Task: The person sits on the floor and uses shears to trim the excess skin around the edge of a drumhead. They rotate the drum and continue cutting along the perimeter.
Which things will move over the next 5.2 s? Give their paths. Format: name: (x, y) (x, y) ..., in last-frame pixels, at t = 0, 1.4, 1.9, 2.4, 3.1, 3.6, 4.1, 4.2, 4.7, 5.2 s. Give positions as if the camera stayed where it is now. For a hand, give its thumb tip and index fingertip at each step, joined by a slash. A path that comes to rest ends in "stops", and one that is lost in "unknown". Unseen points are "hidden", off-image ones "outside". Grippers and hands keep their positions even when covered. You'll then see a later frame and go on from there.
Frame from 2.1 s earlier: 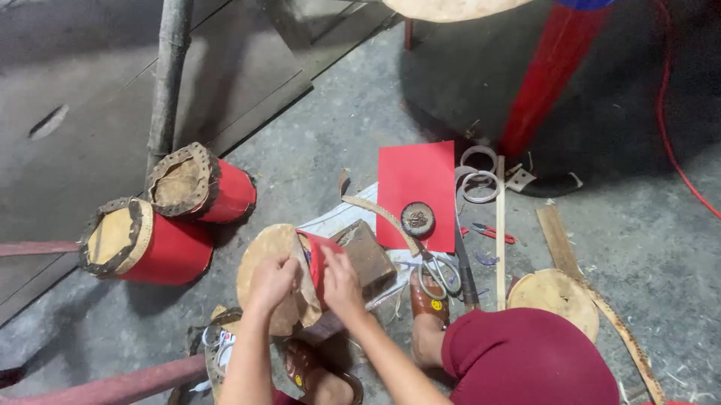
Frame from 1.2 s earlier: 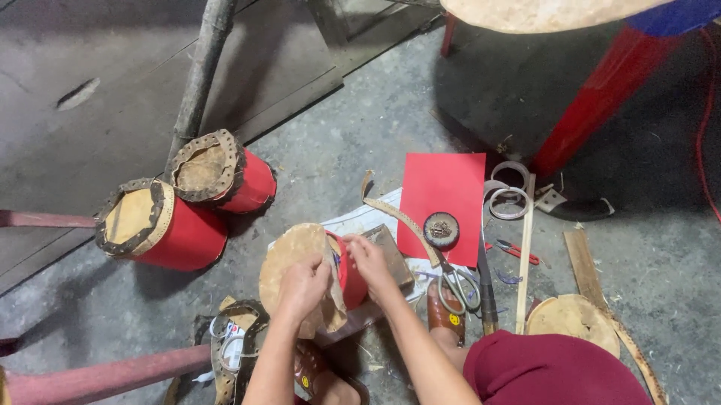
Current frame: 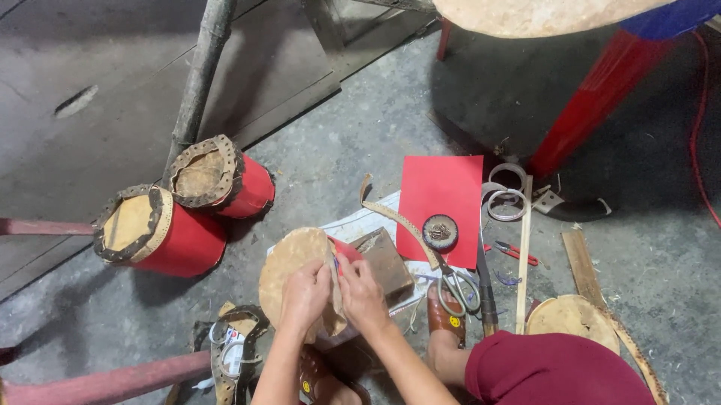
left hand: (329, 268)/(333, 279) (328, 284)/(338, 272) (338, 277)/(337, 270) (335, 275)/(337, 260) (345, 268)/(347, 260) (341, 265)/(346, 262) (346, 254)/(348, 254) (345, 256)/(348, 255) (343, 261)/(348, 261) (343, 261)/(346, 257)
right hand: (342, 278)/(337, 256) (340, 291)/(344, 289) (437, 238)/(431, 230) (454, 235)/(451, 233) (383, 239)/(384, 239) (362, 239)/(363, 241) (355, 244)/(352, 244) (352, 247)/(351, 247) stops

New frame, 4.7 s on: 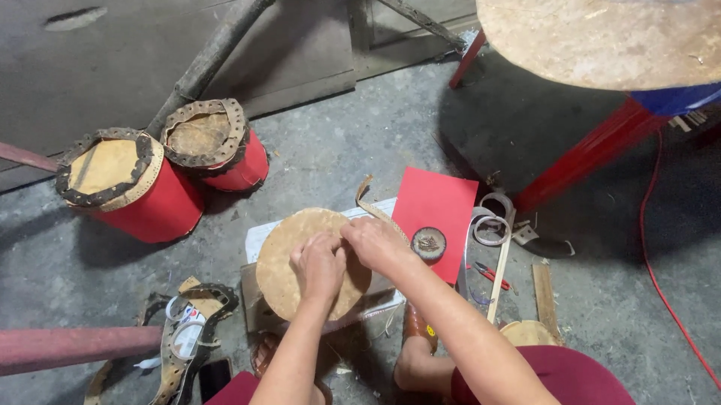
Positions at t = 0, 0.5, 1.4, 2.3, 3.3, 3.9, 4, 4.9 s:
right hand: (355, 238)/(351, 240) (353, 239)/(352, 238) (507, 258)/(503, 249) unknown

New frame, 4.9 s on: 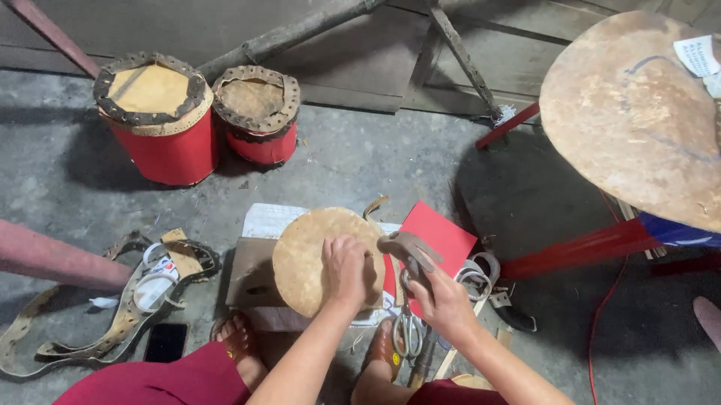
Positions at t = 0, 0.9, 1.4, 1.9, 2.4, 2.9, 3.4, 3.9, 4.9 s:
claw hammer: (411, 254) (406, 260) (398, 256) (407, 261) (397, 262) (404, 260) (396, 260) (402, 261) (404, 263)
left hand: (367, 260)/(370, 267) (369, 256)/(368, 258) (302, 249)/(282, 226) (300, 248)/(281, 229) (300, 249)/(283, 231) stops
right hand: (412, 284)/(414, 252) (410, 287)/(412, 258) (401, 286)/(403, 258) (409, 291)/(410, 261) (400, 293)/(400, 261) (405, 290)/(406, 259) (400, 291)/(401, 260) (406, 291)/(406, 260) (407, 293)/(409, 265)

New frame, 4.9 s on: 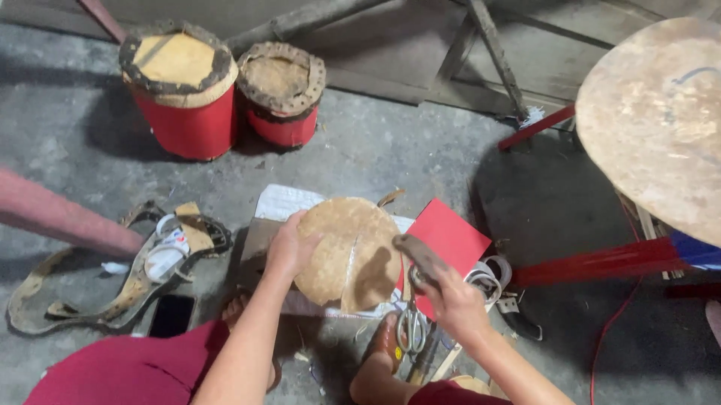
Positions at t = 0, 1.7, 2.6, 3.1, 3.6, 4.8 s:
red drum with untrimmed tan skin: (346, 253) (343, 247) (352, 246) (350, 248) (356, 251) (324, 234)
left hand: (321, 232)/(305, 212) (308, 260)/(305, 265) (315, 269)/(316, 275) (317, 216)/(316, 212) (358, 205)/(357, 203) (280, 285)/(277, 275)

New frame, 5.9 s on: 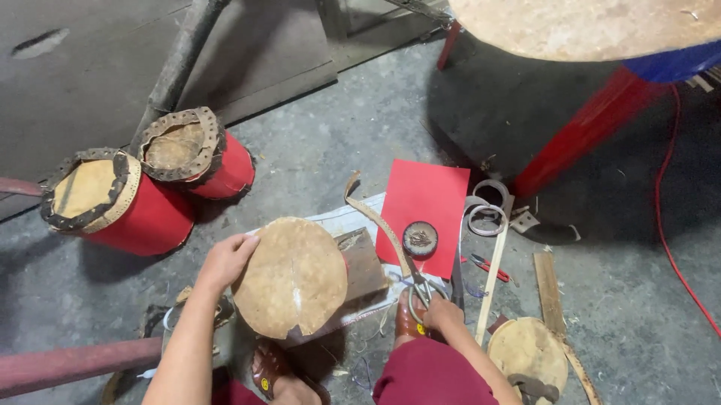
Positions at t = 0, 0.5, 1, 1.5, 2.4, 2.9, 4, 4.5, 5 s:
red drum with untrimmed tan skin: (290, 277) (290, 276) (291, 286) (296, 289) (298, 267) (319, 258) (304, 267) stops
large metal shears: (421, 288) (484, 311) (394, 289) (367, 263) (416, 313) (375, 263) (379, 331) (363, 328) (360, 314)
left hand: (256, 238)/(261, 245) (319, 271)/(314, 243) (319, 277)/(320, 261) (319, 283)/(322, 260) (252, 237)/(266, 231) (254, 290)/(258, 280) (330, 277)/(328, 271) (331, 280)/(332, 271) (331, 278)/(334, 270)
right hand: (420, 310)/(432, 306) (479, 337)/(477, 309) (393, 324)/(400, 308) (379, 300)/(383, 283) (389, 322)/(397, 317) (350, 275)/(356, 259) (395, 339)/(378, 340) (355, 323)/(364, 338) (355, 316)/(356, 330)

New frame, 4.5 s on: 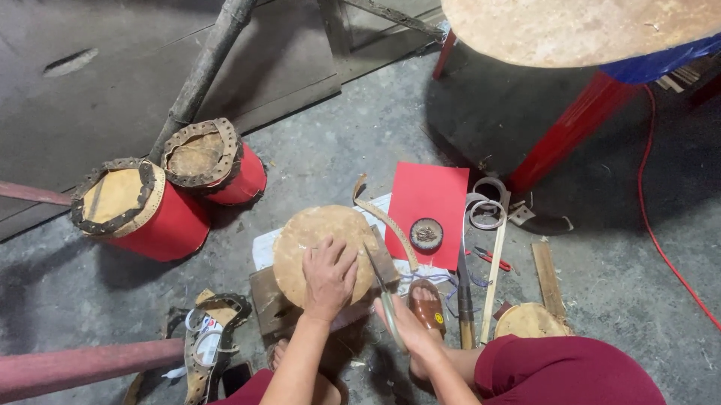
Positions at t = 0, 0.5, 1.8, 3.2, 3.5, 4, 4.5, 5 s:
large metal shears: (386, 300) (382, 290) (381, 264) (385, 252) (383, 249) (384, 246) (380, 241) (372, 248)
left hand: (355, 261)/(355, 253) (354, 259)/(357, 252) (355, 259)/(357, 249) (357, 260)/(358, 250) (358, 261)/(358, 250) (360, 262)/(359, 251) (361, 262)/(360, 250) (342, 265)/(341, 252)
right hand: (377, 300)/(385, 313) (376, 294)/(377, 308) (364, 269)/(371, 278) (373, 264)/(380, 264) (372, 262)/(377, 263) (375, 262)/(382, 259) (368, 253)/(381, 250) (365, 261)/(378, 266)

